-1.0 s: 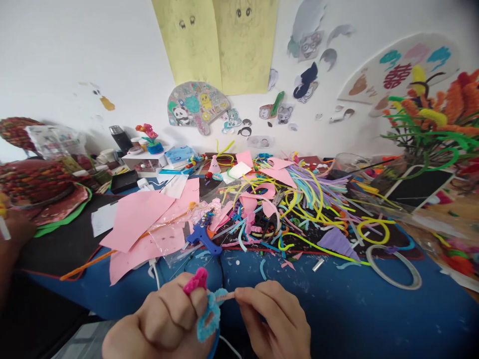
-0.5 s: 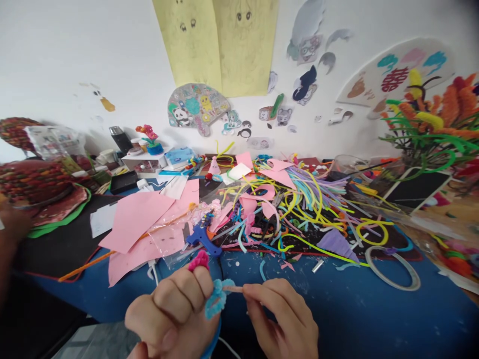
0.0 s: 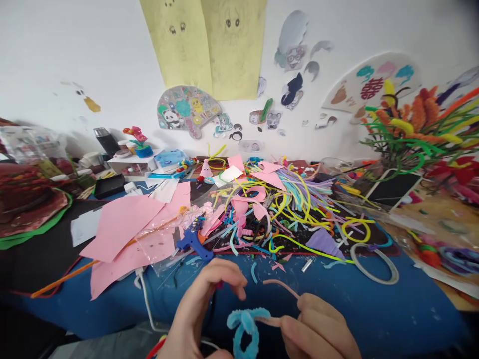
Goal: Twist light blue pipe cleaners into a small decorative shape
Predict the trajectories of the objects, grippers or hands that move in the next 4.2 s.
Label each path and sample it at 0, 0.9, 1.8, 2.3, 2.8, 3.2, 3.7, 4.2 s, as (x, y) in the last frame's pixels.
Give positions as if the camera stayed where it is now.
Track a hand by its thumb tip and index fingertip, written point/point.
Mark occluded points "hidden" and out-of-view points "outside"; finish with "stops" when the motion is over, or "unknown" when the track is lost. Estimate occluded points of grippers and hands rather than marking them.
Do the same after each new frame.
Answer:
light blue pipe cleaner shape: (220, 306) (245, 310) (242, 301) (244, 309) (246, 318) stops
pale pink pipe cleaner: (250, 293) (295, 290) (301, 288) (307, 291) (313, 293) (301, 268) (304, 268) (309, 272)
left hand: outside/(238, 288) (241, 311)/(257, 306) (228, 296)/(221, 266) (210, 277)/(244, 271) (250, 336)/(250, 314) (249, 332)/(248, 316) (248, 325)/(248, 314) (245, 321)/(249, 317)

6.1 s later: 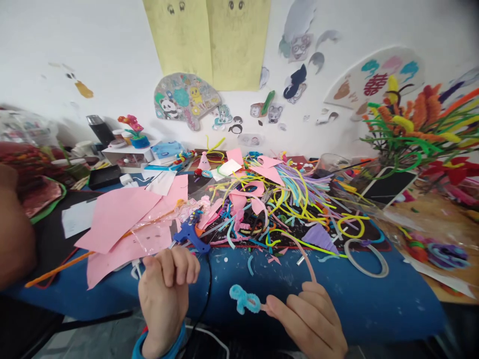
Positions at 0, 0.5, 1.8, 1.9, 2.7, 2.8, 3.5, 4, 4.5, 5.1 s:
light blue pipe cleaner shape: (244, 299) (242, 301) (237, 281) (238, 280) (249, 282) (249, 282) (249, 284) (248, 284) (233, 286) (238, 300)
pale pink pipe cleaner: (311, 268) (308, 267) (277, 262) (277, 262) (278, 261) (278, 261) (279, 260) (279, 260) (279, 259) (299, 268)
left hand: (152, 254)/(176, 286) (251, 316)/(253, 300) (241, 284)/(235, 262) (241, 282)/(238, 265) (239, 281)/(251, 281) (239, 282)/(250, 282) (239, 286)/(250, 285) (239, 285)/(250, 287) (234, 307)/(233, 266) (175, 254)/(171, 252)
right hand: (272, 302)/(265, 304) (273, 303)/(265, 301) (262, 284)/(261, 296) (262, 283)/(261, 297) (261, 286)/(259, 295) (261, 288)/(258, 295) (261, 286)/(257, 296) (259, 288)/(256, 297) (260, 291)/(253, 296) (265, 304)/(262, 305)

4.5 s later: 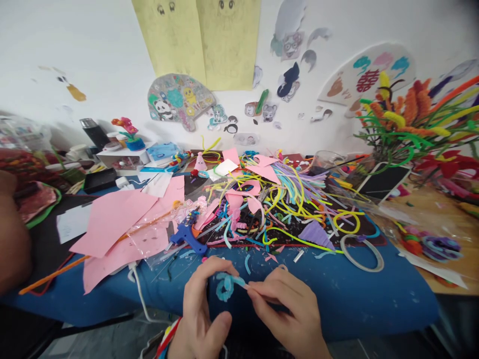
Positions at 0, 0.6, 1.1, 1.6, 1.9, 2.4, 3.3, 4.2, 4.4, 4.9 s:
light blue pipe cleaner shape: (228, 285) (233, 299) (235, 312) (233, 303) (233, 299) (232, 292) (242, 277) (244, 276) (247, 277) (246, 285)
pale pink pipe cleaner: (273, 257) (292, 266) (301, 268) (300, 264) (298, 260) (291, 252) (261, 229) (264, 229) (261, 228) (257, 231)
left hand: (228, 306)/(227, 265) (169, 256)/(164, 254) (215, 312)/(241, 277) (237, 302)/(237, 303) (236, 288)/(235, 298) (237, 297)/(244, 291) (244, 279)/(245, 278) (198, 251)/(209, 273) (240, 275)/(244, 271) (245, 276)/(246, 282)
right hand: (255, 290)/(247, 295) (260, 302)/(256, 303) (265, 315)/(258, 319) (264, 302)/(254, 302) (261, 296)/(251, 296) (259, 292)/(251, 289) (249, 279)/(245, 280) (254, 273)/(254, 287) (250, 276)/(249, 287) (250, 279)/(249, 287)

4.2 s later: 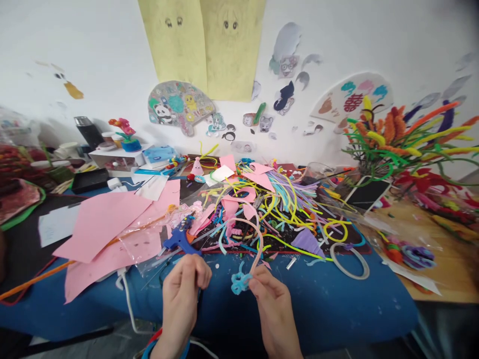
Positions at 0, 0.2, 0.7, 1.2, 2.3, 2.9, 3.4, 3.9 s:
light blue pipe cleaner shape: (239, 282) (243, 284) (242, 292) (242, 304) (245, 292) (233, 274) (223, 273) hidden
pale pink pipe cleaner: (260, 235) (258, 235) (254, 237) (247, 247) (257, 241) (232, 226) (233, 226) hidden
left hand: (195, 256)/(205, 279) (236, 281)/(240, 278) (241, 283)/(242, 288) (242, 287)/(243, 297) (240, 295)/(243, 298) (229, 277)/(228, 281) (229, 271)/(213, 248) unknown
right hand: (250, 279)/(250, 294) (246, 282)/(245, 293) (246, 285)/(244, 294) (247, 291)/(243, 301) (248, 291)/(243, 303) (313, 240)/(309, 241) (295, 241)/(288, 237) (249, 226)/(255, 234)

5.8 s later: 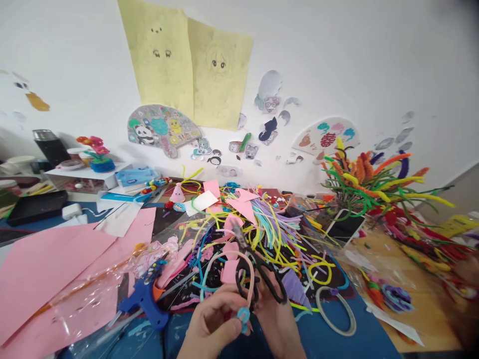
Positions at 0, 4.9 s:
light blue pipe cleaner shape: (243, 317) (210, 317)
left hand: (245, 323)/(248, 307) (213, 312)/(210, 276)

